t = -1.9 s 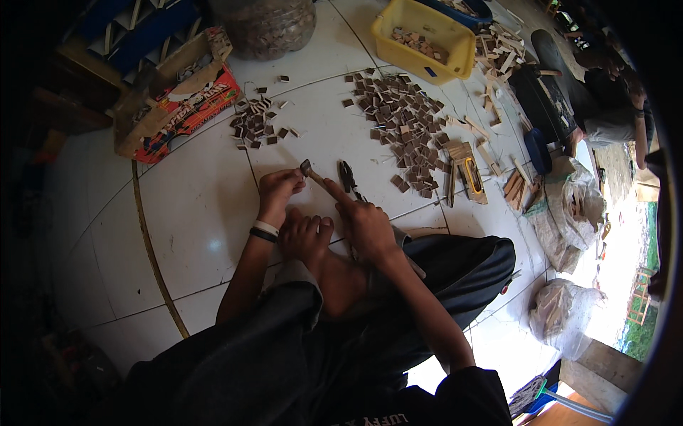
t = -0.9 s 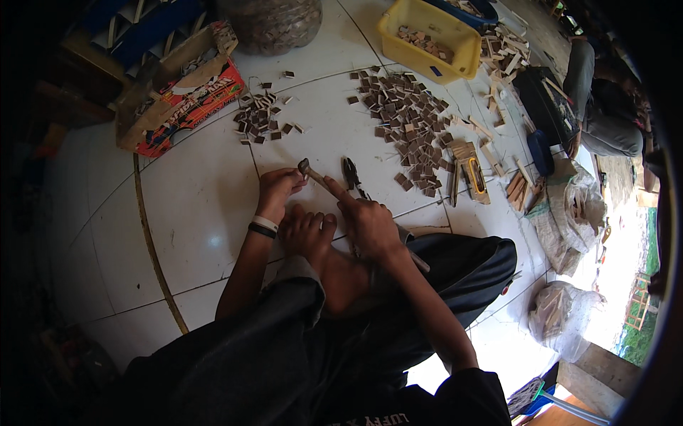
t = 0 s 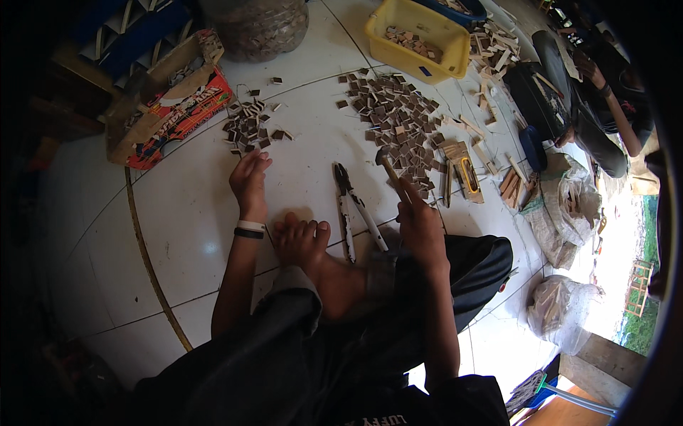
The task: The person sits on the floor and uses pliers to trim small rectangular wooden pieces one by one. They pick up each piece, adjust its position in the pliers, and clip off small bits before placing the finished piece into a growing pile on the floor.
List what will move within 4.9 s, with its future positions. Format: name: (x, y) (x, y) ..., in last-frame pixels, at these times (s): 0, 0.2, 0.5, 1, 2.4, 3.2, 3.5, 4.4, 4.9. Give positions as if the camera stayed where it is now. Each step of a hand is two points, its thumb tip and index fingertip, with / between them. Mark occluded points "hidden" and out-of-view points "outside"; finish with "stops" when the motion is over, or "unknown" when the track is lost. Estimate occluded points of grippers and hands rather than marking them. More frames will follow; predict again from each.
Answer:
wooden-handled hammer: (416, 218) (426, 238) (438, 256) (437, 262) stops
white-handled pliers: (350, 202) (350, 202) (350, 202) (350, 202) (393, 198) (364, 201) stops
left hand: (267, 155)/(262, 150) (286, 161)/(282, 150) (284, 147)/(294, 135) (300, 152)/(307, 140) (330, 156)/(334, 148) (337, 158)/(337, 142) (337, 160)/(335, 138) (319, 144)/(332, 143) (337, 157)/(342, 156)
right hand: (403, 207)/(402, 182) (415, 224)/(411, 205) (426, 242)/(423, 237) (368, 231)/(381, 200) (366, 231)/(365, 216) (364, 236)/(372, 198) stops

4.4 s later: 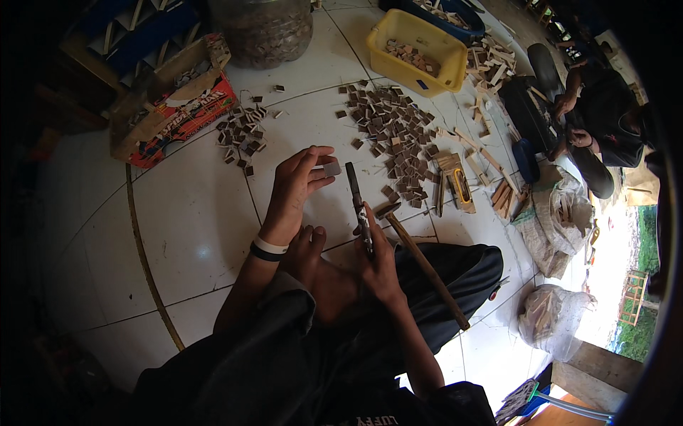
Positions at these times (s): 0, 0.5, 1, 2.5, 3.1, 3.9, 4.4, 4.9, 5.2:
small square wooden piece: (332, 168) (342, 172) (343, 172) (326, 171) (317, 165) stops
left hand: (318, 151)/(330, 151) (335, 164)/(339, 163) (336, 165)/(341, 162) (324, 168)/(324, 167) (313, 164)/(319, 162) stops
right hand: (359, 242)/(367, 206) (357, 242)/(366, 206) (355, 243)/(366, 206) (366, 244)/(364, 204) (374, 250)/(364, 206) (367, 253)/(358, 208) stops

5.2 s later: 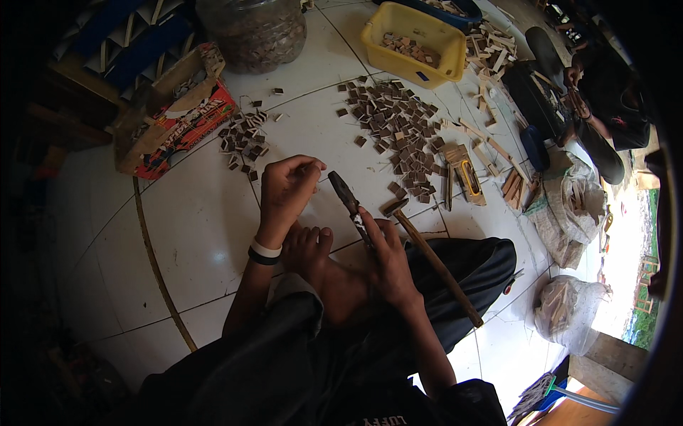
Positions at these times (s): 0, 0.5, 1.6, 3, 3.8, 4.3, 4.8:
white-handled pliers: (354, 209) (356, 209) (359, 207) (357, 208) (363, 209) (421, 204) (420, 202)
small square wooden piece: (321, 168) (314, 166) (333, 162) (335, 165) (336, 169) hidden hidden
small square wooden piece: (394, 187) (394, 187) (394, 187) (394, 187) (394, 187) (394, 187) (373, 178)
left hand: (319, 164)/(323, 167) (335, 170)/(343, 157) (334, 171)/(336, 153) (337, 175)/(341, 158) (337, 175)/(341, 160) (306, 163)/(305, 149) (378, 203)/(385, 194)
right hand: (375, 250)/(363, 209) (363, 250)/(364, 207) (361, 250)/(370, 209) (356, 256)/(363, 214) (352, 242)/(356, 239) (412, 219)/(401, 211) (410, 221)/(399, 210)

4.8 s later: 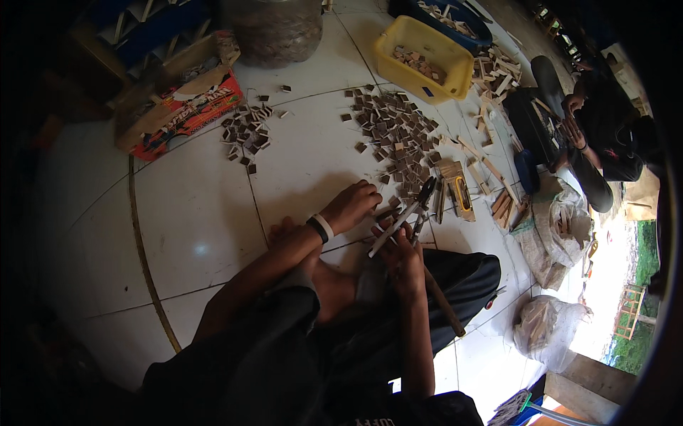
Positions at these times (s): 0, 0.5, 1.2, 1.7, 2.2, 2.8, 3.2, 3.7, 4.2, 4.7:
white-handled pliers: (413, 212) (377, 208) (364, 209) (361, 210) (354, 207) (358, 207) (361, 207) (359, 208) stops
small square wooden piece: (372, 183) (351, 171) (352, 170) (347, 170) (338, 170) (340, 169) (349, 163) (338, 162) stops
left hand: (371, 209)/(378, 201) (350, 169)/(352, 163) (351, 169)/(352, 163) (345, 169)/(346, 164) (339, 169)/(335, 168) (341, 166)/(343, 164) (345, 165)/(348, 156) (332, 155)/(339, 155) (343, 170)/(332, 152) (340, 171)/(318, 149)
right hand: (402, 229)/(392, 218) (363, 239)/(364, 229) (354, 245)/(365, 224) (356, 244)/(372, 208) (363, 241)/(373, 205) (362, 244)/(368, 204) (358, 241)/(372, 204) (356, 243)/(369, 205) (355, 244)/(369, 205) (351, 245)/(366, 206)

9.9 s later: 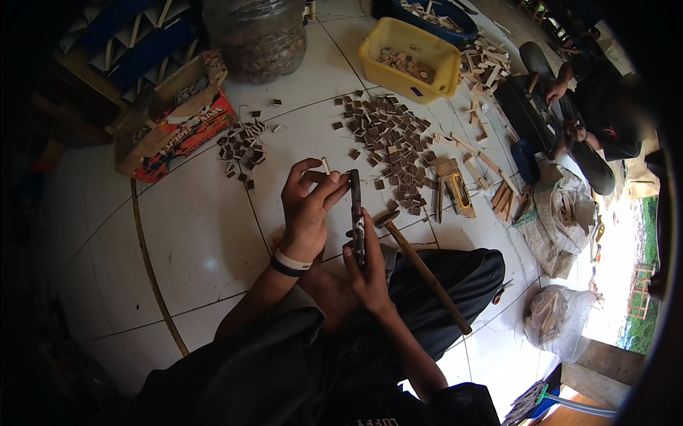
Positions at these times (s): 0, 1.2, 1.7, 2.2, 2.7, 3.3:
white-handled pliers: (357, 214) (361, 228) (361, 226) (362, 231) (365, 233) (363, 228)
left hand: (334, 176)/(321, 162) (342, 185)/(350, 172) (334, 174)/(340, 157) (327, 167)/(344, 165) (332, 173)/(346, 172) (328, 175)/(334, 157)
right hand: (347, 252)/(365, 212) (355, 270)/(363, 223) (357, 267)/(363, 221) (361, 272)/(364, 226) (367, 272)/(372, 227) (366, 269)/(367, 223)

